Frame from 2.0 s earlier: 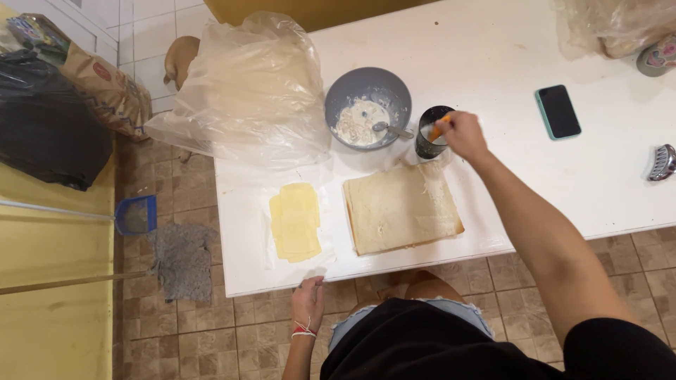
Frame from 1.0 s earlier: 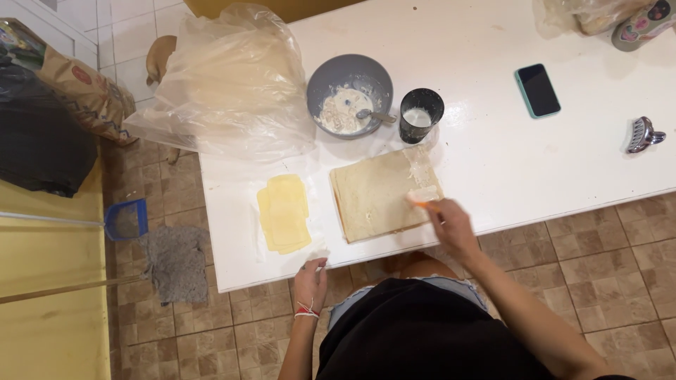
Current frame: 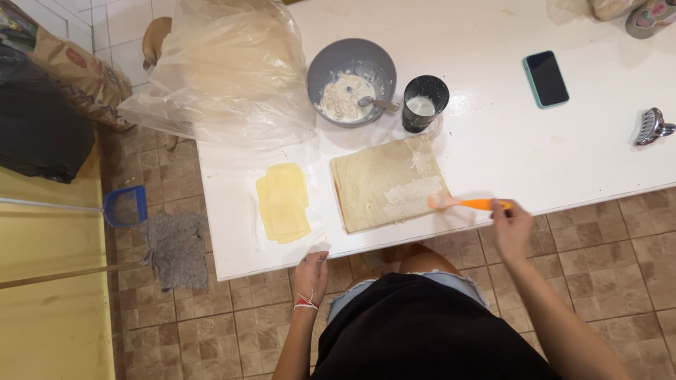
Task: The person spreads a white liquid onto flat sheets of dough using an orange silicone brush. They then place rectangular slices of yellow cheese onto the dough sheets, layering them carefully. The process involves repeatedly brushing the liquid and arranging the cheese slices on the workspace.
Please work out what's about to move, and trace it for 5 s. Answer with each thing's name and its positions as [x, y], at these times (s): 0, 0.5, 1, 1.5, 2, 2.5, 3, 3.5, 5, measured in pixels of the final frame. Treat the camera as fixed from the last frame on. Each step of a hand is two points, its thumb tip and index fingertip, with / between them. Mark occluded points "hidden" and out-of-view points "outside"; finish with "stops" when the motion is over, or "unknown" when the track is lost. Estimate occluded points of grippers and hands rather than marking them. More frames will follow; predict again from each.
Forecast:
orange silicone brush: [471, 204] [474, 199] [467, 170] [503, 145] [429, 101] [493, 95] [398, 183] [436, 146] [437, 136]
left hand: [324, 263]/[327, 255] [325, 260]/[328, 252] [324, 260]/[328, 251] [324, 259]/[329, 249] [323, 274]/[327, 265] [332, 249]/[337, 240] [330, 263]/[335, 255] [337, 258]/[342, 251] unknown
right hand: [495, 202]/[490, 205] [499, 196]/[495, 198] [488, 166]/[485, 170] [536, 146]/[529, 160] [432, 94]/[430, 104] [525, 85]/[521, 95] [408, 186]/[409, 195] [450, 153]/[449, 156] [460, 126]/[457, 124]

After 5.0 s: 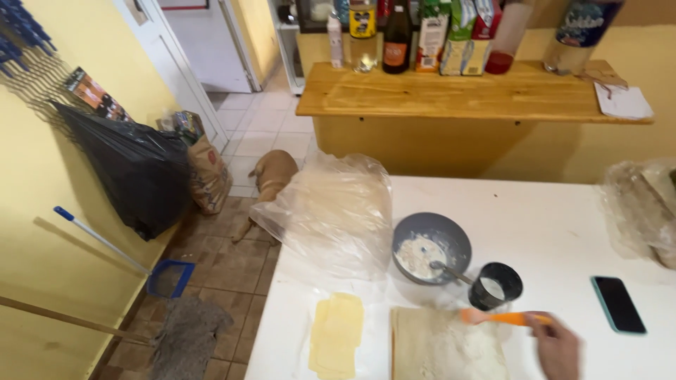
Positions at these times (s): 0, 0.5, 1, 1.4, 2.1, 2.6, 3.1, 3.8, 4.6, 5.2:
orange silicone brush: [506, 318] [501, 273] [500, 279] [562, 301] [406, 337] outside [530, 284] [556, 288] [478, 314] [404, 330]
right hand: [531, 315]/[527, 313] [516, 265]/[513, 270] [507, 271]/[508, 281] [594, 301]/[590, 306] [413, 353]/[408, 350] [462, 379]/[457, 379] [551, 284]/[544, 286] [589, 283]/[588, 293] [489, 309]/[488, 311] [409, 342]/[408, 341]

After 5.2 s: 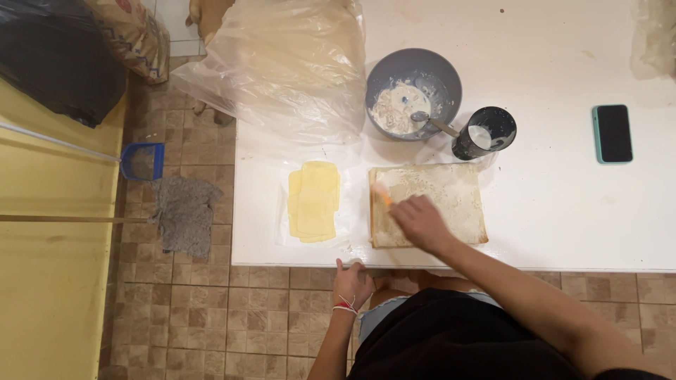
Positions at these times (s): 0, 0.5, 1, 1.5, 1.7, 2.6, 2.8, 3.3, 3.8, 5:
orange silicone brush: [388, 202] [421, 236] [530, 138] [527, 132] [569, 145] [406, 220] [426, 175] [419, 224] [413, 178] [517, 187]
left hand: [368, 278]/[366, 271] [371, 281]/[367, 276] [368, 280]/[369, 278] [366, 281]/[368, 281] [366, 288]/[367, 287] [363, 297]/[363, 292] [367, 298]/[368, 295] [370, 296]/[372, 292] [368, 302]/[370, 299] [363, 304]/[367, 302]
right hand: [393, 213]/[392, 212] [438, 240]/[433, 238] [559, 138]/[553, 140] [563, 124]/[556, 139] [618, 141]/[606, 154] [419, 216]/[415, 217] [436, 173]/[435, 174] [440, 223]/[434, 224] [438, 178]/[435, 179] [537, 198]/[532, 197]

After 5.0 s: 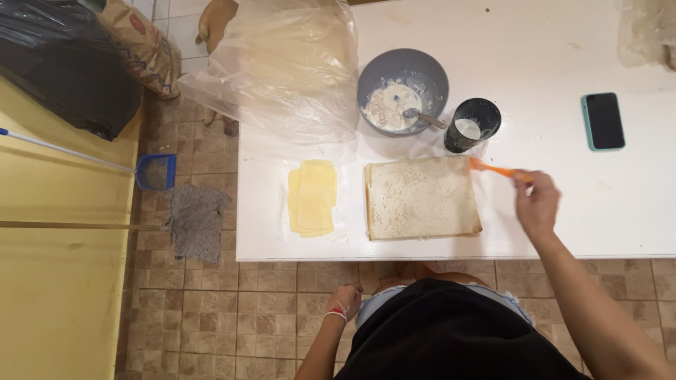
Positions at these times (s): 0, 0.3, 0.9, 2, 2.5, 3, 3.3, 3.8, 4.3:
orange silicone brush: [502, 171] [479, 218] [542, 216] [481, 121] stops
yellow cheese slice: [314, 204] [314, 204] [314, 204] [314, 204] [310, 203] [384, 169] [383, 170] [383, 174] [384, 177]
left hand: [359, 292]/[363, 291] [362, 278]/[367, 276] [370, 272]/[374, 269] [298, 198]/[296, 180] [316, 196]/[316, 196] [362, 171]/[355, 166] [371, 180]/[367, 170] [373, 187]/[368, 171] [305, 173]/[294, 161]
right hand: [516, 178]/[512, 177] [499, 248]/[482, 236] [580, 208]/[577, 222] [496, 183]/[498, 176] [372, 218]/[375, 211] [391, 176]/[398, 164] [396, 173]/[399, 158] [397, 175]/[403, 157] [437, 196]/[441, 181]

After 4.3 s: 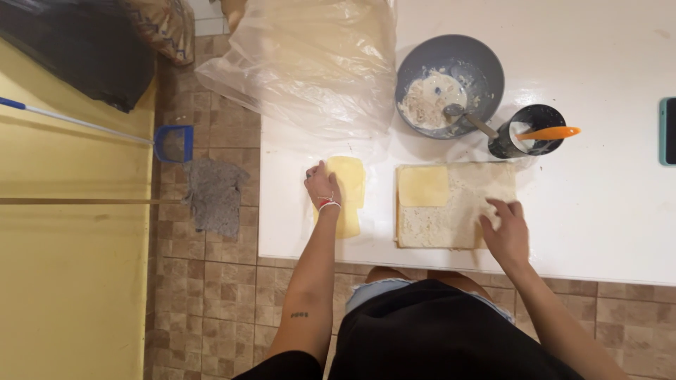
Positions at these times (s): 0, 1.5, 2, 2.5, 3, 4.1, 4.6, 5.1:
yellow cheese slice: [344, 182] [420, 229] [418, 225] [423, 228] stops
yellow cheese slice: hidden [332, 215] [332, 215] [338, 215] [342, 213] [488, 183] stops
left hand: [334, 175]/[324, 161] [402, 243]/[399, 227] [402, 235]/[400, 212] [325, 205]/[323, 190] [351, 212]/[358, 192] [466, 203]/[475, 184] [420, 196]/[426, 181] [317, 177]/[321, 171]
right hand: [483, 218]/[488, 201] [428, 248]/[444, 221] [434, 239]/[435, 217] [459, 254]/[465, 231] [457, 254]/[458, 238] [509, 189]/[516, 175] [525, 206]/[535, 188] [519, 266]/[526, 251]

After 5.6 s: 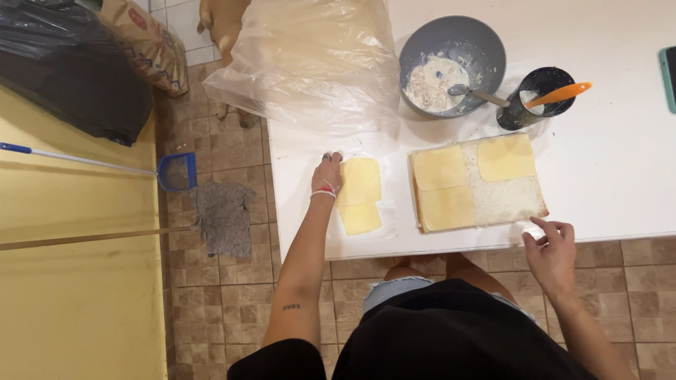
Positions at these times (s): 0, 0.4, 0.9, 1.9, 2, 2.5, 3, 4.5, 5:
yellow cheese slice: [357, 182] [375, 201] [512, 190] [512, 196] stops
yellow cheese slice: [360, 213] [360, 213] [360, 213] [367, 210] [366, 211] [361, 212] [401, 206] [473, 158] [476, 195]
left hand: [330, 172]/[339, 160] [407, 206]/[417, 197] [509, 205]/[506, 183] [367, 199]/[363, 185] [355, 200]/[350, 187] [360, 205]/[357, 202] [403, 211]/[396, 189] [430, 200]/[425, 187] [470, 193]/[466, 177]
right hand: [527, 234]/[531, 219] [484, 236]/[482, 223] [542, 197]/[545, 171] [542, 218]/[542, 191] [529, 221]/[528, 195] [469, 219]/[469, 198] [410, 207]/[412, 191] [473, 161]/[470, 148] [491, 172]/[476, 175]

